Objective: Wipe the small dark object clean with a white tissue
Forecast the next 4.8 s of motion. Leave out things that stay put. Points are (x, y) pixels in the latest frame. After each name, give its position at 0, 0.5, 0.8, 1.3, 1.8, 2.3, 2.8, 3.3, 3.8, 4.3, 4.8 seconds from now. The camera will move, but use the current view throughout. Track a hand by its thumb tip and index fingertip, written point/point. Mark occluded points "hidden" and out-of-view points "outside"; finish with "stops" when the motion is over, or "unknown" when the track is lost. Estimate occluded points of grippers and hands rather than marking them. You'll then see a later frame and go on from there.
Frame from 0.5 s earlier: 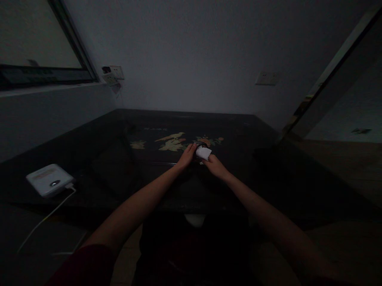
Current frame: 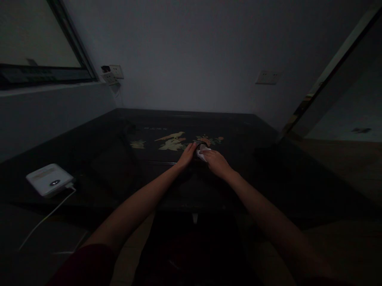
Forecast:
right hand: (207, 160)/(199, 156) (207, 161)/(199, 157) (200, 161)/(193, 158) (205, 158)/(197, 154) (203, 162)/(195, 158) (205, 160)/(197, 155) (204, 161)/(198, 158) (203, 162)/(197, 158) (198, 160)/(200, 159) stops

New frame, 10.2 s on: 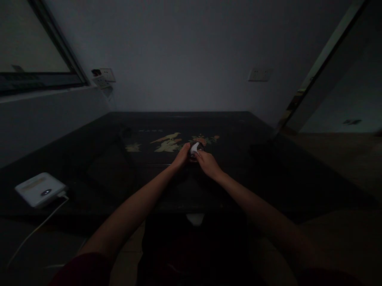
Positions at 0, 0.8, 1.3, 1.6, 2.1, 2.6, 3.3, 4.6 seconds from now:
right hand: (195, 154)/(193, 158) (197, 156)/(192, 150) (196, 156)/(192, 154) (195, 155)/(192, 158) (193, 159)/(190, 151) stops

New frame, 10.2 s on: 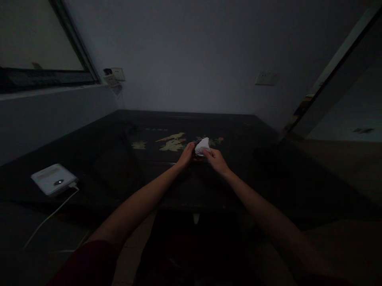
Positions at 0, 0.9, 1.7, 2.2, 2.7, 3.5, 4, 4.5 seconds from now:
small dark glass bowl: (200, 152) (195, 147) (200, 150) (202, 150) (203, 149) (208, 151) stops
white tissue: (202, 147) (220, 145) (216, 150) (216, 148) (215, 149) (215, 141) (215, 140) (204, 140)
left hand: (195, 142)/(198, 145) (187, 139)/(192, 140) (193, 140)/(202, 141) (195, 142)/(200, 141) (197, 141)/(201, 140) (205, 152)/(209, 143) (206, 150)/(206, 138) (203, 151)/(201, 145)
right hand: (202, 149)/(201, 155) (220, 142)/(220, 140) (211, 147)/(211, 143) (212, 147)/(212, 143) (214, 145)/(214, 144) (214, 147)/(207, 148) (213, 144)/(208, 145) (216, 143)/(213, 144)

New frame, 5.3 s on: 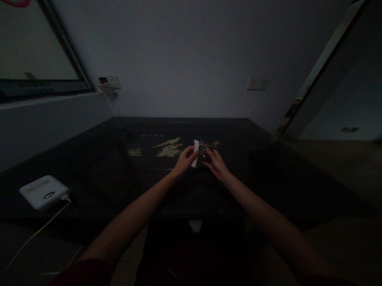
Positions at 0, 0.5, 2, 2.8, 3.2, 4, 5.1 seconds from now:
small dark glass bowl: (204, 156) (201, 157) (199, 158) (196, 156) (199, 162) (195, 156) (193, 158)
left hand: (198, 151)/(198, 152) (196, 150)/(199, 146) (192, 147)/(197, 148) (189, 146)/(197, 145) (198, 153)/(203, 149) (188, 146)/(194, 148) (188, 145)/(195, 147)
right hand: (207, 148)/(207, 150) (202, 151)/(202, 153) (202, 155)/(202, 153) (197, 160)/(196, 154) stops

